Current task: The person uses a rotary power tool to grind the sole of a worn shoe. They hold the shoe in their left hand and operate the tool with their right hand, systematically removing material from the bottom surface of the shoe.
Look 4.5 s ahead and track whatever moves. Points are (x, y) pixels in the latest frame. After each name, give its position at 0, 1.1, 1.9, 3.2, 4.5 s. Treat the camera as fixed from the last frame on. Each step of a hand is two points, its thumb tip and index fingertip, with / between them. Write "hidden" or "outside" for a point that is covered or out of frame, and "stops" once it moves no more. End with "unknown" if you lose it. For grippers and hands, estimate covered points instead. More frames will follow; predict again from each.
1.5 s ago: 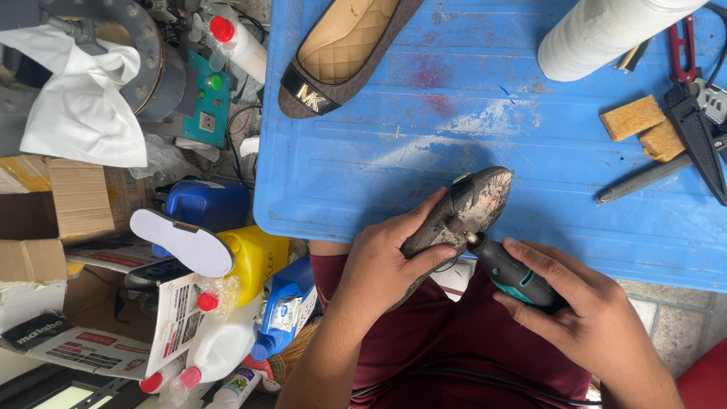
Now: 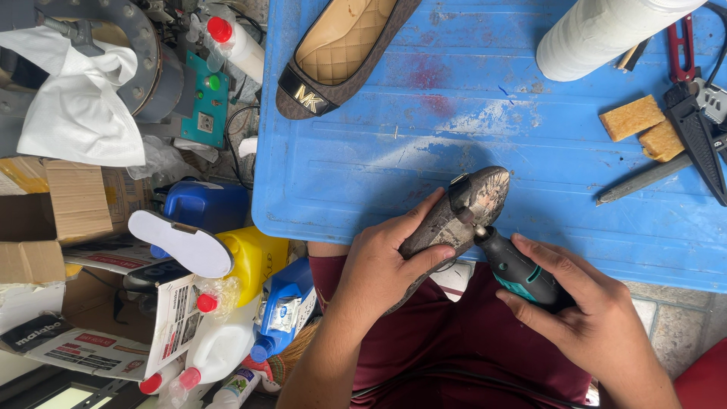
brown flat shoe with stripped sole: (441, 233) (441, 232) (445, 237) (451, 244) (449, 243)
black and teal rotary tool: (520, 273) (512, 273) (535, 293) (528, 287) (523, 287)
left hand: (456, 252)/(440, 187) (458, 253)/(440, 188) (461, 260)/(436, 199) (464, 266)/(446, 210) (463, 264)/(444, 205)
right hand: (509, 301)/(520, 239) (500, 302)/(510, 242) (523, 320)/(531, 261) (515, 316)/(523, 257) (510, 314)/(519, 258)

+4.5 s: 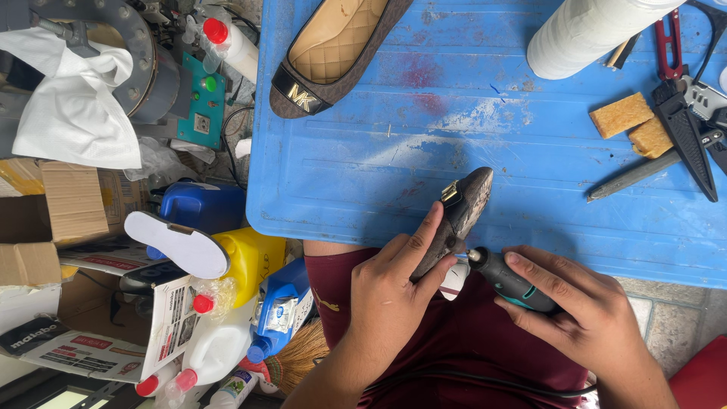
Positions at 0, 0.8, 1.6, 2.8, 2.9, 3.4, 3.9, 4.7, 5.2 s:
black and teal rotary tool: (516, 283) (511, 286) (512, 279) (515, 279) (514, 279) (513, 276) (512, 276) (520, 271) (510, 261)
left hand: (457, 261)/(436, 203) (454, 262)/(437, 203) (456, 259)/(434, 194) (441, 255)/(421, 183) (435, 263)/(423, 185) (441, 260)/(433, 185) (443, 258)/(432, 185) (439, 257)/(428, 182) (440, 253)/(430, 179)
right hand: (504, 310)/(512, 254) (501, 312)/(503, 259) (501, 306)/(506, 249) (505, 305)/(511, 249) (505, 307)/(511, 251) (504, 300)/(510, 246) (503, 301)/(507, 247) (513, 298)/(514, 241) (502, 287)/(502, 230)

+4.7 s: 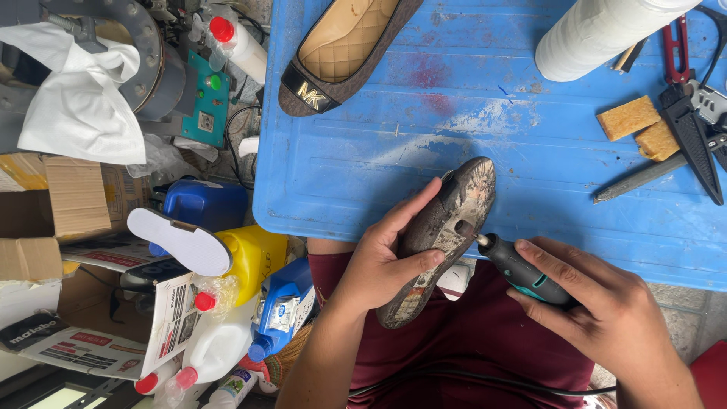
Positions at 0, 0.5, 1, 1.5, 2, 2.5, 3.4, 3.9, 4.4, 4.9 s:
black and teal rotary tool: (526, 273) (516, 262) (515, 262) (509, 266) (508, 269) (511, 264) (509, 265) (509, 264) (507, 268) (512, 263)
right hand: (519, 299)/(521, 243) (508, 288)/(509, 232) (506, 287)/(507, 231) (506, 293)/(500, 238) (511, 296)/(498, 243) (507, 289)/(501, 234) (505, 288)/(501, 235) (504, 286)/(503, 233) (504, 290)/(498, 239) (508, 287)/(509, 234)

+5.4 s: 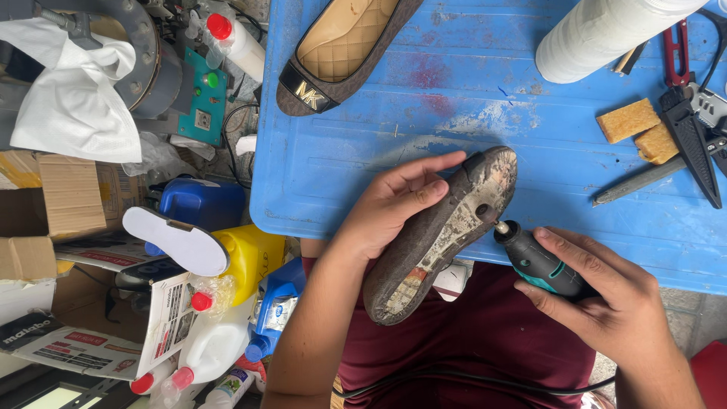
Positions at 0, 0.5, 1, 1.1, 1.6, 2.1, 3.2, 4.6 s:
black and teal rotary tool: (541, 265) (527, 257) (522, 256) (519, 259) (518, 257) (516, 259) (512, 262) (535, 257)
left hand: (449, 186)/(463, 156) (439, 191)/(452, 171) (440, 193)/(442, 187) (439, 193)/(442, 187) (439, 193)/(441, 190) (440, 193)/(440, 192) (439, 191)/(437, 191) (460, 230)/(440, 188)
right hand: (524, 289)/(542, 229) (513, 282)/(521, 223) (508, 280)/(516, 221) (507, 288)/(510, 228) (505, 281)/(513, 225) (505, 282)/(509, 228) (506, 287)/(504, 231) (519, 282)/(533, 225)

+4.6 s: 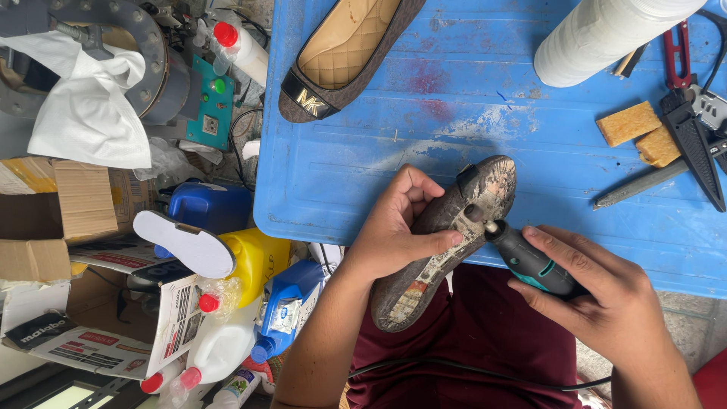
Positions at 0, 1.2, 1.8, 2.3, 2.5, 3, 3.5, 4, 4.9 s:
brown flat shoe with stripped sole: (444, 234) (448, 235) (445, 236) (439, 235) (437, 238) (440, 238) (436, 242) (429, 243) (453, 198)
black and teal rotary tool: (535, 264) (528, 265) (532, 264) (541, 260) (546, 257) (555, 254) (554, 253) (542, 248) (532, 237)
left hand: (459, 236)/(439, 195) (469, 236)/(443, 200) (467, 238)/(442, 202) (433, 194)/(423, 184) (428, 194)/(419, 191) (422, 195)/(405, 190) (384, 153)/(377, 161) (424, 325)/(351, 250) (422, 250)/(393, 204)
right hand: (519, 288)/(532, 231) (514, 291)/(522, 234) (516, 292)/(527, 232) (525, 287)/(541, 227) (528, 283)/(554, 219) (530, 281)/(557, 219) (532, 280)/(559, 221) (527, 276)/(545, 215) (514, 267)/(531, 203)

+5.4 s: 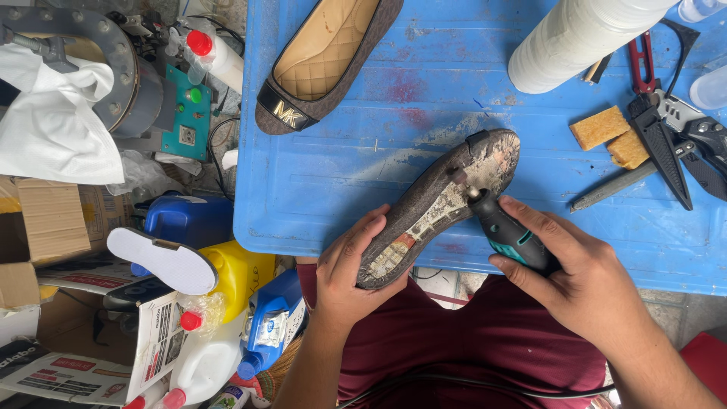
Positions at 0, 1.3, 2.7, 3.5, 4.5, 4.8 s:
brown flat shoe with stripped sole: (438, 206) (437, 206) (438, 204) (446, 218) stops
black and teal rotary tool: (512, 235) (508, 239) (500, 249) (564, 272) (537, 247) (526, 243)
left hand: (410, 257)/(381, 216) (408, 258)/(380, 218) (410, 256)/(380, 215) (418, 213)/(419, 227) (438, 171)/(451, 186) (431, 174)/(446, 184)
right hand: (496, 267)/(506, 201) (494, 271)/(503, 205) (488, 280)/(488, 216) (547, 302)/(561, 235) (525, 280)/(532, 212) (516, 277)/(517, 209)

